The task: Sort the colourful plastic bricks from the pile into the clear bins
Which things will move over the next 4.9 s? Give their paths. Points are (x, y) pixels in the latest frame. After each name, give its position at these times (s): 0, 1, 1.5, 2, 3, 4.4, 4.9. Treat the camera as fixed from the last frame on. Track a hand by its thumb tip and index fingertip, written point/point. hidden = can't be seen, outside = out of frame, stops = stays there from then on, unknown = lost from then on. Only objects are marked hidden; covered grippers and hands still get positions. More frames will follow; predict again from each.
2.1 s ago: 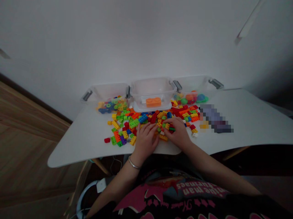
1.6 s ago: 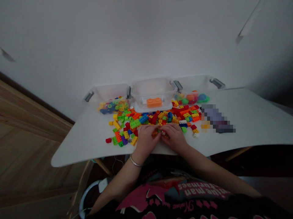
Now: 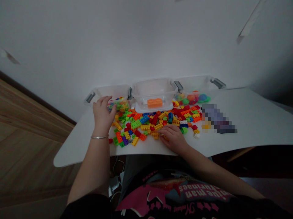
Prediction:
left hand: (115, 106)/(112, 98) (126, 124)/(122, 126) (124, 126)/(122, 126) (120, 117)/(121, 113) (112, 98)/(113, 99) (137, 136)/(133, 134) (124, 125)/(122, 121)

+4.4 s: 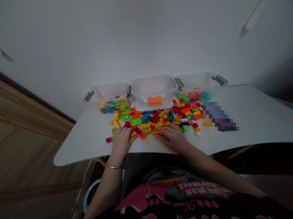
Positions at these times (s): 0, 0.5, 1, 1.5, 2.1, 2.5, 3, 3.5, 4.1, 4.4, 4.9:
small lime green piece: hidden hidden hidden hidden (129, 129) (116, 112) (107, 89) hidden hidden hidden hidden
blue brick: (145, 117) (145, 117) (145, 117) (145, 117) (145, 117) (145, 117) (145, 117) (145, 117) (146, 117) (145, 116) (134, 112)
left hand: (137, 134)/(133, 132) (124, 123)/(122, 119) (125, 124)/(123, 121) (131, 132)/(130, 128) (130, 129)/(130, 128) (116, 115)/(115, 110) (109, 91)/(106, 88) (112, 95)/(112, 96) (147, 120)/(148, 117) (148, 124)/(151, 120) (138, 117)/(140, 115)

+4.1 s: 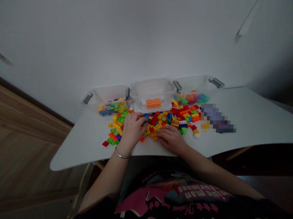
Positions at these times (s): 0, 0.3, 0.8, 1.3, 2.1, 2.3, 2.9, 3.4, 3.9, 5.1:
blue brick: (145, 120) (144, 119) (133, 114) (131, 114) (121, 118) stops
small orange piece: hidden hidden hidden hidden hidden (145, 125) (152, 125) (152, 125) (163, 117) hidden
left hand: (146, 122)/(147, 120) (147, 126)/(150, 122) (137, 119)/(139, 117) (147, 125)/(147, 122) (149, 126)/(148, 124) (149, 125)/(149, 123) (151, 127)/(151, 119) (148, 127)/(150, 120) (150, 132)/(149, 124) (151, 135)/(150, 124)
right hand: (159, 137)/(157, 137) (159, 137)/(157, 137) (159, 137)/(157, 137) (159, 137)/(157, 137) (160, 137)/(157, 137) (160, 137)/(156, 137) (156, 129)/(152, 122) (151, 128)/(148, 124) (162, 119)/(161, 118) (192, 86)/(192, 85)

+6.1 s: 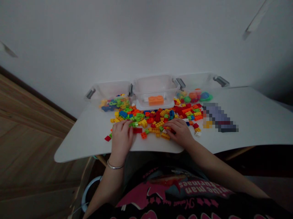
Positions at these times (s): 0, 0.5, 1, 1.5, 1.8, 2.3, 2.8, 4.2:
left hand: (132, 127)/(133, 121) (127, 133)/(126, 131) (127, 129)/(126, 127) (145, 128)/(146, 124) (156, 131)/(158, 131) (152, 132)/(153, 126) (153, 132)/(154, 125) (156, 133)/(155, 125)
right hand: (166, 129)/(164, 127) (167, 128)/(165, 127) (168, 127)/(165, 127) (166, 128)/(163, 127) (160, 129)/(157, 127) (157, 132)/(157, 128) (157, 130)/(157, 129) (190, 86)/(190, 84)

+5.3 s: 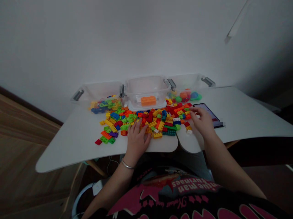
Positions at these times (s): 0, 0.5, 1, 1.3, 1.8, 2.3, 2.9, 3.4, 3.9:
right hand: (190, 113)/(189, 110) (180, 120)/(178, 117) (167, 125)/(163, 122) (178, 118)/(176, 114) (184, 116)/(185, 112) (182, 114)/(181, 113) (182, 114)/(181, 114) (182, 116)/(181, 113) (184, 116)/(182, 113)

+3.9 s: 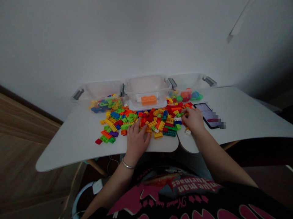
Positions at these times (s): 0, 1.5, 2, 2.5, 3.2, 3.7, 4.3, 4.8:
left hand: (148, 133)/(147, 126) (97, 92)/(95, 91) (104, 95)/(106, 96) (109, 101)/(109, 97) (157, 134)/(156, 126) (155, 133)/(155, 127) (155, 133)/(157, 126) (156, 134)/(158, 127)
right hand: (184, 116)/(182, 113) (165, 127)/(162, 125) (166, 125)/(163, 124) (166, 125)/(163, 125) (164, 127)/(162, 125) (160, 130)/(160, 122) stops

